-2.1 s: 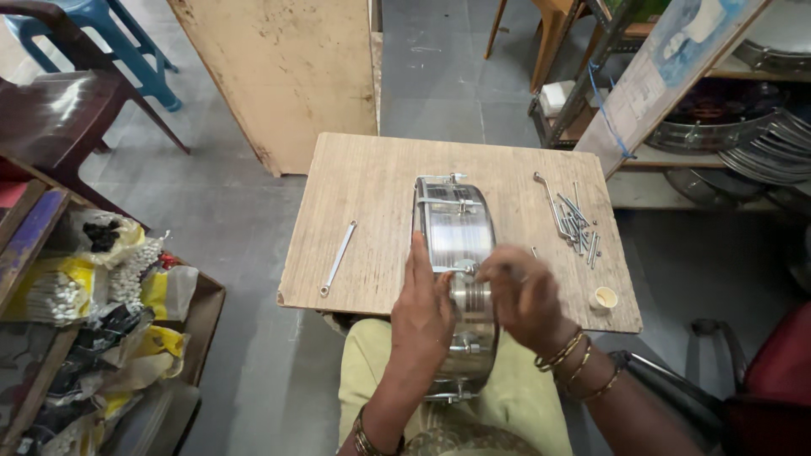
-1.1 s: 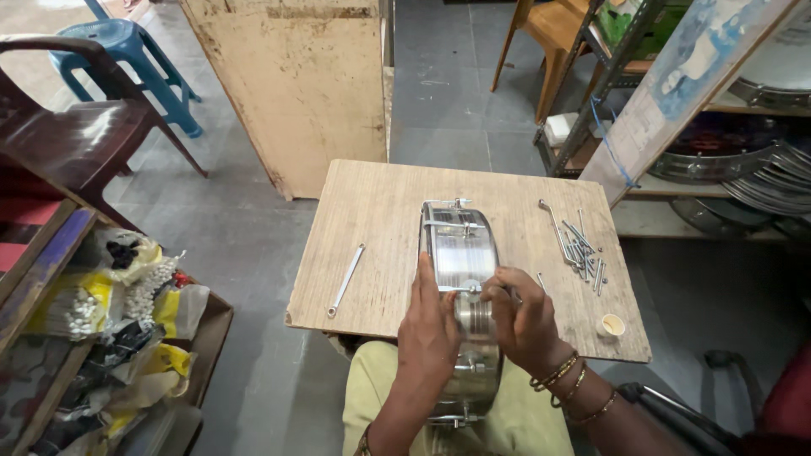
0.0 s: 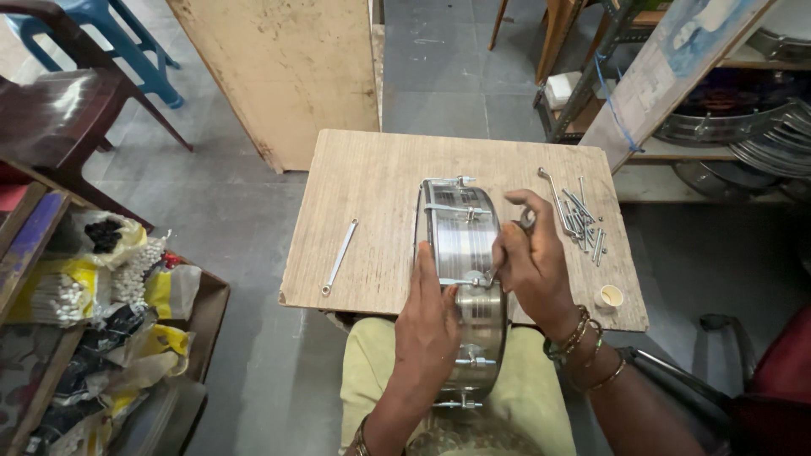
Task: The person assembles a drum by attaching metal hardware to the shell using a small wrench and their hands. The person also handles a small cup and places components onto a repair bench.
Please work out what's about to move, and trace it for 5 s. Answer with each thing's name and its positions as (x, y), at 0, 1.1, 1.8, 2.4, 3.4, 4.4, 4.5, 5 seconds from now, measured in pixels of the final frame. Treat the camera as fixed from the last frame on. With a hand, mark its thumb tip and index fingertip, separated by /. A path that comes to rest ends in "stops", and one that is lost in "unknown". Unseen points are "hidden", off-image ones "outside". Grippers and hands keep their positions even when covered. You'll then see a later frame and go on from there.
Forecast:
chrome snare drum: (461, 291) (468, 291) (466, 284) (454, 281) (462, 282) (474, 295) (476, 298) (480, 309)
small steel wrench: (511, 244) (500, 242) (511, 272) (529, 238) (514, 290) (520, 238) (523, 230) (532, 268)
left hand: (454, 286)/(422, 241) (462, 288)/(435, 243) (457, 281)/(431, 234) (450, 278)/(408, 239) (456, 283)/(416, 240) (468, 265)/(417, 223) (474, 249)/(424, 205) (464, 255)/(444, 215)
right hand: (507, 230)/(507, 200) (492, 218)/(485, 190) (498, 269)/(507, 246) (528, 225)/(536, 200) (511, 289)/(526, 273) (512, 222)/(513, 189) (510, 229)/(511, 196) (519, 265)/(523, 232)

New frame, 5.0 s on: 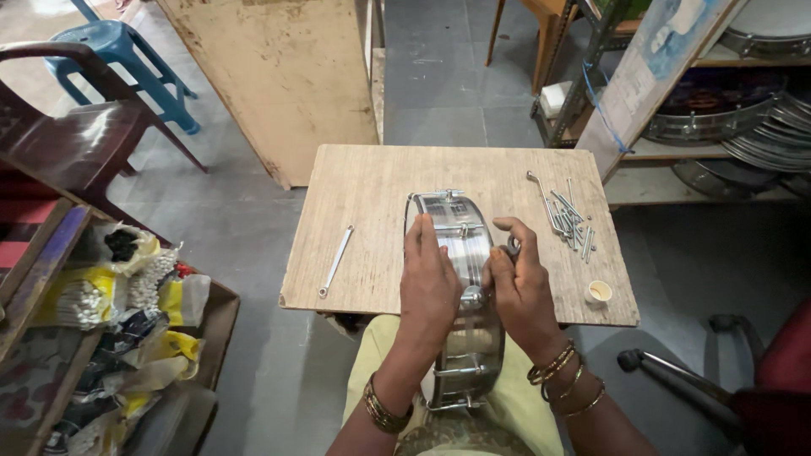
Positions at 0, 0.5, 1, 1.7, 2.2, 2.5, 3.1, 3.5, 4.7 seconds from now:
chrome snare drum: (459, 299) (459, 308) (448, 310) (405, 303) (392, 294) (394, 287) (421, 249) (436, 265) (442, 268)
small steel wrench: (504, 258) (544, 262) (534, 247) hidden hidden hidden hidden hidden (486, 294)
left hand: (445, 250)/(425, 213) (443, 264)/(420, 230) (425, 274)/(406, 240) (356, 276)/(337, 251) (345, 286)/(327, 259) (353, 289)/(339, 261) (386, 277)/(367, 248) (407, 278)/(389, 246) (425, 293)/(405, 256)
right hand: (493, 256)/(495, 225) (554, 247)/(567, 220) (538, 229)/(552, 205) (480, 307)/(476, 320) (461, 298)/(463, 310) (458, 297)/(462, 308) (463, 292)/(470, 301) (486, 290)/(493, 297) (478, 292)/(487, 285)

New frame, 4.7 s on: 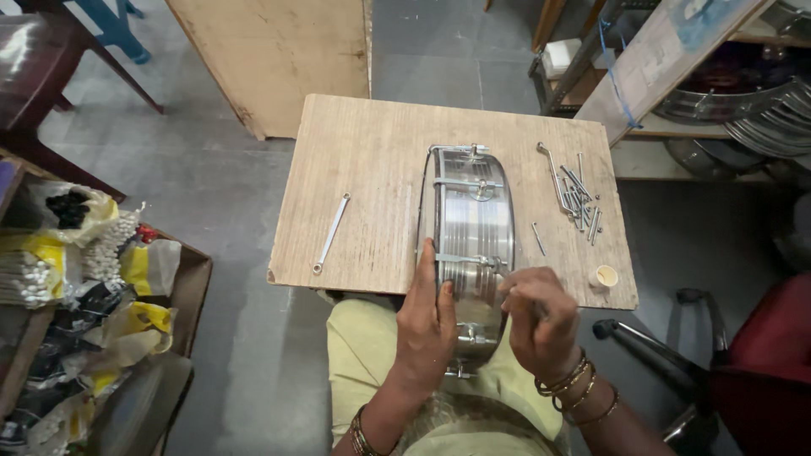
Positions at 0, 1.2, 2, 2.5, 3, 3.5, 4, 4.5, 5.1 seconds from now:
chrome snare drum: (466, 258) (471, 264) (476, 269) (479, 270) (481, 268) (481, 272) (476, 267) stops
small steel wrench: (522, 294) (517, 231) (533, 232) (526, 297) (566, 286) (521, 243) (531, 240) (541, 236) (516, 238)
left hand: (445, 285)/(424, 244) (452, 295)/(434, 254) (452, 299)/(436, 256) (456, 300)/(438, 259) (458, 301)/(441, 258) (455, 304)/(440, 259) (451, 297)/(433, 254) stops
right hand: (511, 290)/(525, 284) (525, 200)/(521, 169) (544, 205)/(548, 173) (522, 294)/(519, 287) (560, 274)/(582, 256) (527, 218)/(528, 185) (510, 293)/(526, 285) (551, 217)/(567, 184) (519, 210)/(523, 175)

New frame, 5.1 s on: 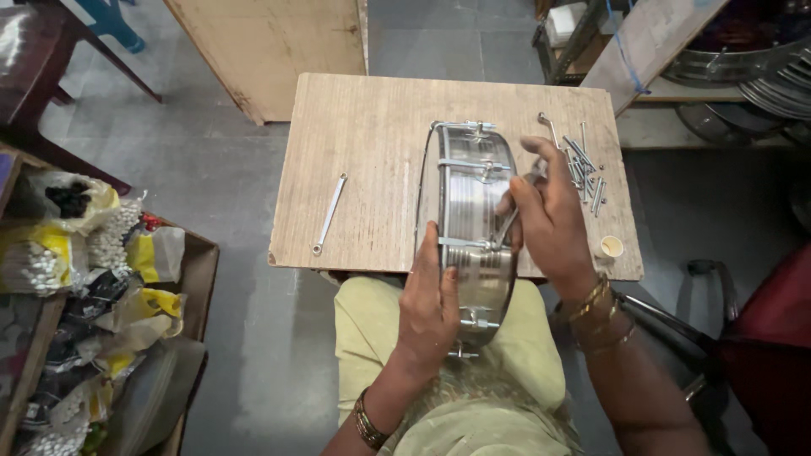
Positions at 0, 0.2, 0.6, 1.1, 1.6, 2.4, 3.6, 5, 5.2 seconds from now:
chrome snare drum: (469, 238) (468, 241) (468, 239) (469, 239) (471, 245) (475, 243) (465, 241) (414, 243) (439, 233)
small steel wrench: (513, 213) (529, 206) (517, 237) (547, 231) (510, 221) (508, 216) (528, 248) (575, 310) (622, 287)
left hand: (450, 270)/(429, 226) (446, 268)/(425, 225) (448, 273)/(429, 231) (447, 270)/(427, 227) (450, 277)/(432, 234) (450, 276)/(433, 232) (439, 272)/(419, 229) (371, 277)/(345, 242) (389, 262)/(366, 221)
right hand: (516, 184)/(520, 147) (544, 176)/(553, 140) (508, 230)/(522, 204) (548, 216)/(570, 189) (505, 186)/(508, 152) (503, 182)/(505, 144) (525, 240)/(543, 215) (591, 275)/(582, 286) (608, 273)/(620, 275)

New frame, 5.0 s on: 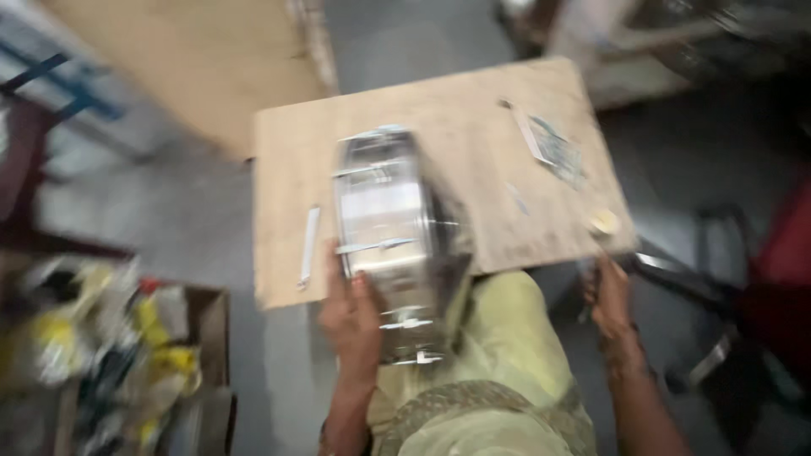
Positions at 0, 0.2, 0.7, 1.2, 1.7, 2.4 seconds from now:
chrome snare drum: (399, 247) (412, 235) (429, 235) (435, 229) (421, 253) (416, 257)
small steel wrench: (590, 291) (638, 262) (624, 229) (606, 186) (424, 223) (427, 213)
small paper cup: (603, 224) (603, 224) (643, 223) (603, 164) (374, 229) (347, 258)
left hand: (360, 285)/(333, 255) (365, 270)/(337, 235) (378, 266)/(355, 232) (387, 251)/(384, 217) (401, 257)/(360, 219) (395, 244)/(355, 219)
right hand: (602, 254)/(595, 266) (622, 249)/(636, 250) (606, 234)/(637, 225) (572, 184)/(596, 161) (388, 242)/(392, 191) (395, 243)/(394, 174)

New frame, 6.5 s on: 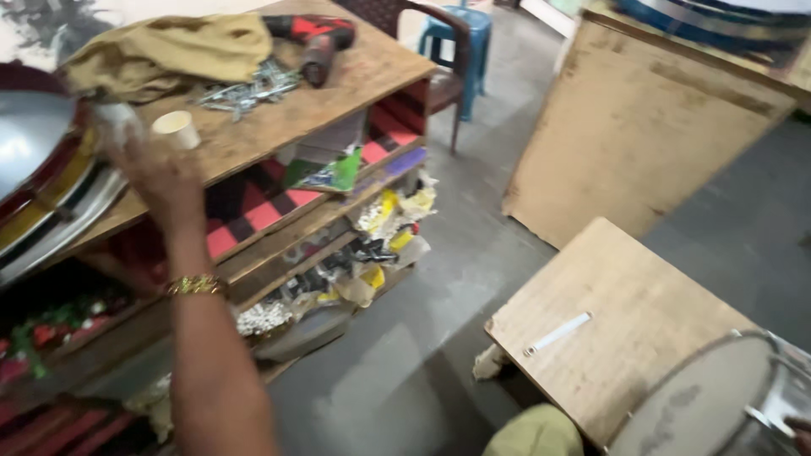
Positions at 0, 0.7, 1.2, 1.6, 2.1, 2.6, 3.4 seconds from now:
chrome snare drum: (722, 408) outside outside outside outside outside outside
left hand: (179, 148)/(129, 124) outside outside outside outside outside outside
right hand: (759, 408)/(757, 402) outside outside outside outside outside outside

